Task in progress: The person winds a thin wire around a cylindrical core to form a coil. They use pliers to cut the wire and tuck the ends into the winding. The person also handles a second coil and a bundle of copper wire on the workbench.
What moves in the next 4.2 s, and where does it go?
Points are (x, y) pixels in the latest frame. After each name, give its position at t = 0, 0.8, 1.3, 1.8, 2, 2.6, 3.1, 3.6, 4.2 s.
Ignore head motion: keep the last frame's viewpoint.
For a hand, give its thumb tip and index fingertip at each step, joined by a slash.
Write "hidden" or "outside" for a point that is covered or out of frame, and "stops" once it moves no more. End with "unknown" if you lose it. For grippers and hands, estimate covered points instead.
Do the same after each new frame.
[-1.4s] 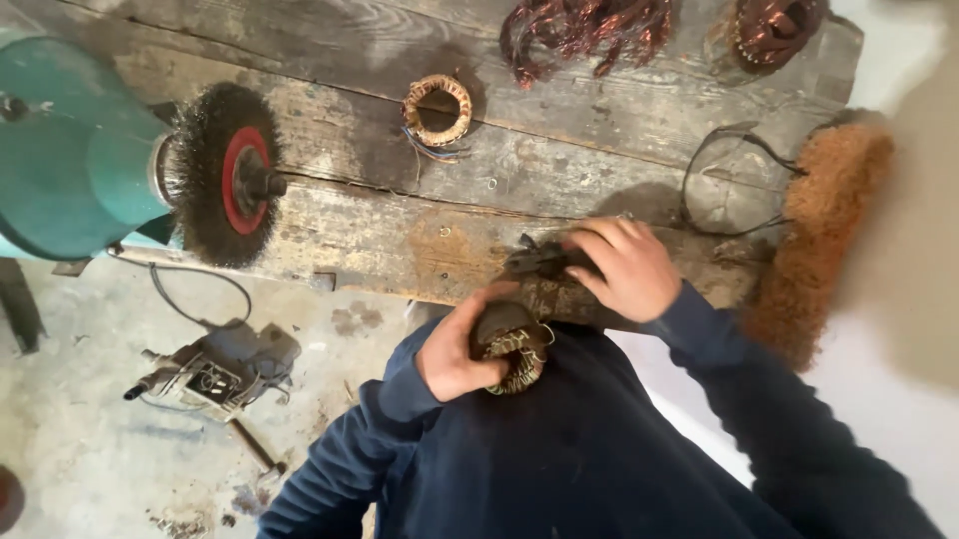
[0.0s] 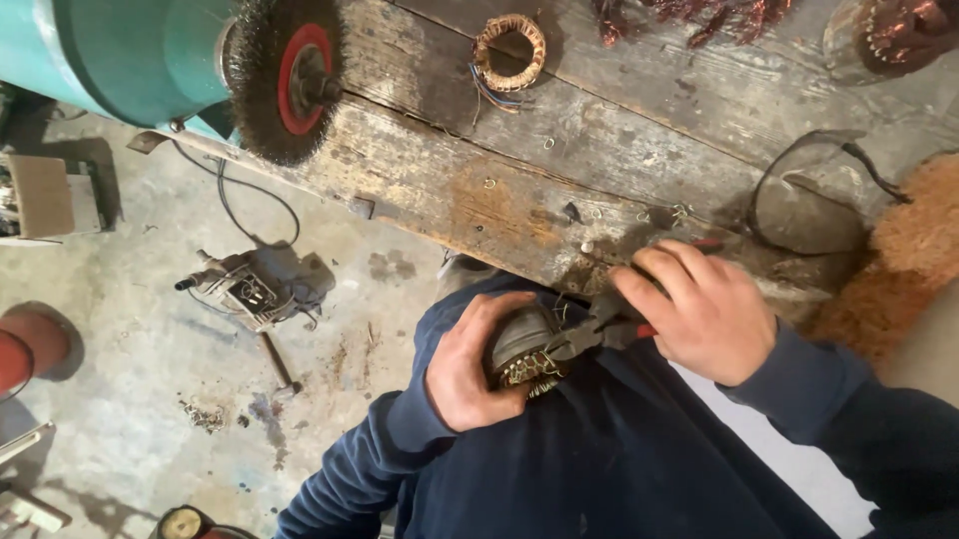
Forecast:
wound motor stator with dark metal core: (523, 352) (531, 349) (531, 348) (530, 348) (530, 347) (529, 351) (531, 350) (515, 365) (558, 389)
red-handled cutting pliers: (614, 317) (616, 320) (612, 328) (616, 326) (618, 325) (621, 331) (611, 289) (658, 292) (675, 282)
thin greenish binding strand: hidden hidden hidden hidden hidden (558, 315) (562, 325) (548, 338) (591, 369)
left hand: (521, 389)/(528, 297) (528, 383)/(539, 293) (527, 380)/(544, 295) (529, 381)/(543, 297) (529, 382)/(544, 296) (545, 365)/(544, 305) (531, 361)/(546, 303) (516, 353)/(547, 301) (565, 390)/(585, 313)
right hand: (655, 317)/(620, 268) (651, 328)/(625, 273) (649, 331)/(624, 279) (656, 328)/(634, 277) (655, 325)/(634, 279) (619, 342)/(631, 303) (626, 315)/(626, 263) (648, 307)/(675, 291) (604, 371)/(609, 355)

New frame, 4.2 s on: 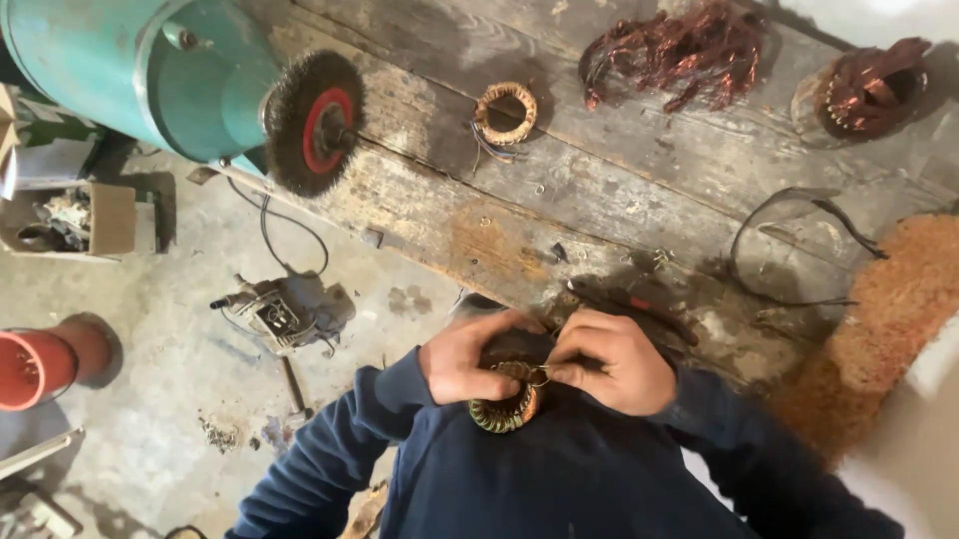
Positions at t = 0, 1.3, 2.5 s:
wound motor stator with dark metal core: (506, 389) (519, 396) (487, 380)
thin greenish binding strand: (539, 374) (588, 386) hidden
left hand: (510, 389)/(538, 324) (517, 406)/(550, 345) (470, 412)/(521, 338)
right hand: (550, 376)/(557, 363) (624, 393)/(636, 387) unknown

